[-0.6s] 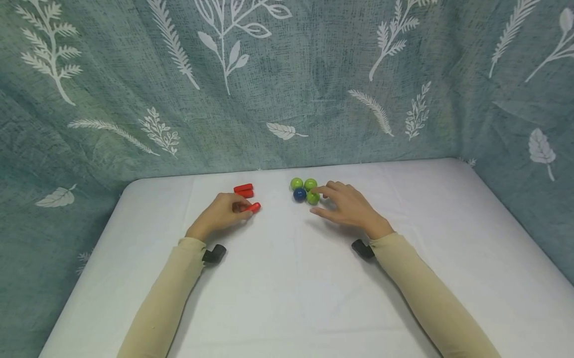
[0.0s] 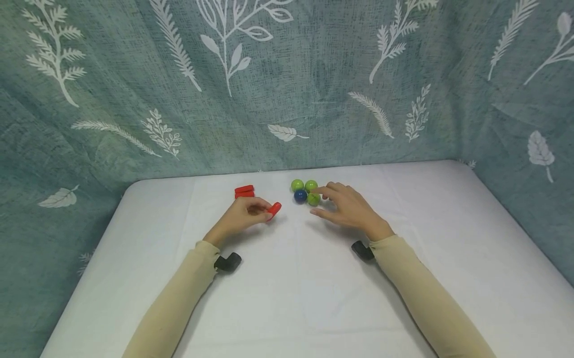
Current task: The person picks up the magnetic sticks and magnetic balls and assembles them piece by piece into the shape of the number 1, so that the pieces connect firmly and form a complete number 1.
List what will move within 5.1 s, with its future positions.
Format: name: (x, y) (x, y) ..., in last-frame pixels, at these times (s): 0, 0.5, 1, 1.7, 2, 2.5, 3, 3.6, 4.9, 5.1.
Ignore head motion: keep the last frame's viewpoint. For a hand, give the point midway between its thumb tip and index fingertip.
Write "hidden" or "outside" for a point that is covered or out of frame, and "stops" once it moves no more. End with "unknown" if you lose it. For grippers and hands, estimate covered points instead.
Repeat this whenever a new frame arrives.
red magnetic stick: (274, 210) (285, 212) (286, 212) (286, 212) (286, 212) (286, 212) (286, 212) (286, 212) (297, 208) (296, 208)
left hand: (278, 213) (293, 214) (293, 214) (293, 214) (293, 214) (292, 214) (293, 214) (294, 214) (303, 210) (303, 209)
right hand: (318, 202) (317, 201) (310, 195) (305, 195) (305, 196) (304, 197) (303, 200) (304, 194) stops

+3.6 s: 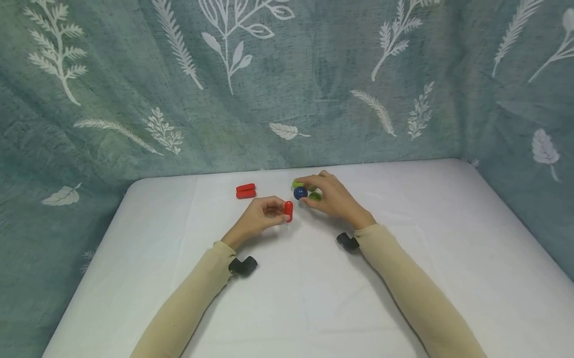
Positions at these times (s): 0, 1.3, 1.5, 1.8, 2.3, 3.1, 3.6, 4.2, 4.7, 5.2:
red magnetic stick: (288, 211) (298, 207) (298, 207) (298, 207) (299, 207) (299, 208) (299, 207) stops
left hand: (295, 213) (305, 209) (304, 208) (305, 208) (306, 208) (305, 208) (306, 207) (307, 204) stops
right hand: (306, 192) (308, 191) (308, 192) (308, 192) (308, 193) (307, 193) (307, 193) (310, 189) (322, 191) (322, 197)

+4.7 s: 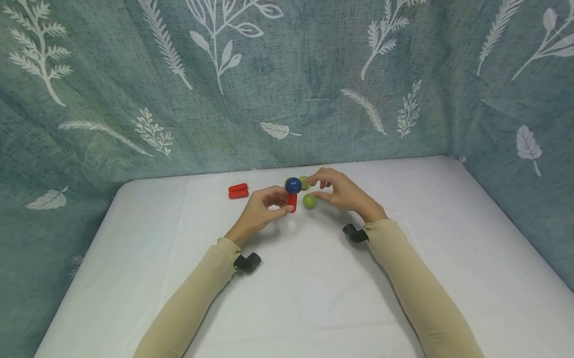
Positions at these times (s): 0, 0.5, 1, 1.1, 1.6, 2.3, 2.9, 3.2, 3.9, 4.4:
red magnetic stick: (292, 202) (291, 201) (292, 201) (292, 201) (291, 198) (293, 188) stops
blue magnetic ball: (293, 185) (292, 185) (293, 184) (292, 184) (292, 181) (293, 172) (292, 172) (294, 174) stops
green magnetic ball: (309, 201) (309, 201) (310, 201) (310, 201) (308, 201) (301, 206) (296, 207) stops
left hand: (299, 202) (298, 202) (297, 202) (297, 202) (297, 199) (300, 190) stops
right hand: (314, 190) (314, 196) (314, 199) (314, 200) (314, 199) (309, 205) (303, 205) stops

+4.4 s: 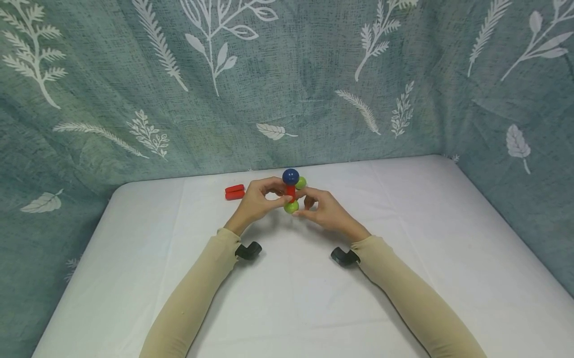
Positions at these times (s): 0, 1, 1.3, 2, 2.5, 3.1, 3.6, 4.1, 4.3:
left hand: (298, 193) (297, 191) (298, 192) (299, 193) (299, 193) (299, 193) (299, 193) (272, 181) (254, 186)
right hand: (299, 206) (303, 196) (306, 182) (298, 180) (299, 180) (299, 179) (298, 179) (301, 175) (302, 174)

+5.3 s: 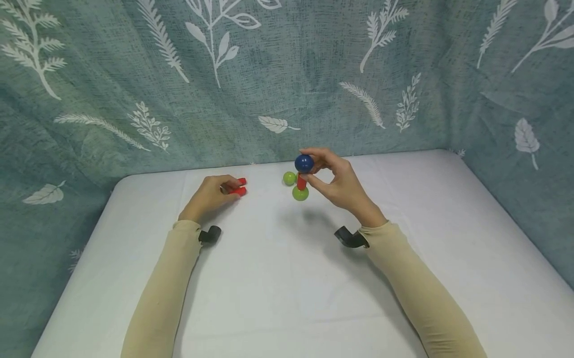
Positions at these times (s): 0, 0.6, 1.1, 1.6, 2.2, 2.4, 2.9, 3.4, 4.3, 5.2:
red magnetic stick: (238, 192) (277, 197) (292, 205) (295, 208) (298, 210) (298, 210) (299, 209) (298, 208) (299, 208) (295, 224)
green magnetic ball: (300, 193) (300, 194) (299, 194) (298, 196) (299, 198) (299, 198) (299, 197) (298, 195) (300, 194) (296, 204)
left hand: (249, 191) (287, 195) (299, 202) (303, 205) (305, 207) (305, 207) (306, 206) (304, 205) (305, 206) (302, 211)

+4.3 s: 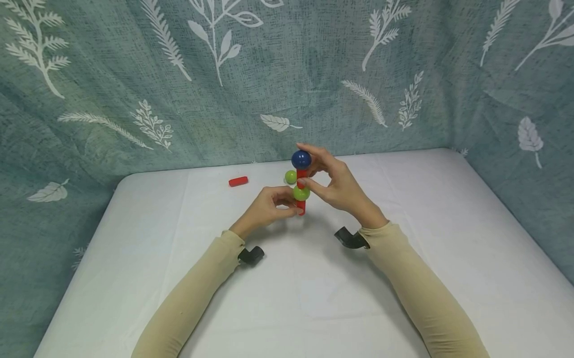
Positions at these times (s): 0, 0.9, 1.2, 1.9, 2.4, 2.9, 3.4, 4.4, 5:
red magnetic stick: (301, 179) (298, 184) (295, 189) (293, 198) (293, 203) stops
red magnetic stick: (300, 207) (297, 222) (296, 229) (295, 236) stops
blue magnetic ball: (301, 159) (298, 163) (295, 169) (292, 181) (291, 188) stops
green magnetic ball: (301, 193) (298, 203) (295, 209) (294, 216) stops
left hand: (307, 204) (304, 210) (301, 212) (300, 218) (298, 221) (299, 222) (300, 224) (299, 222) (296, 220)
right hand: (305, 166) (303, 170) (299, 175) (296, 189) (295, 200) stops

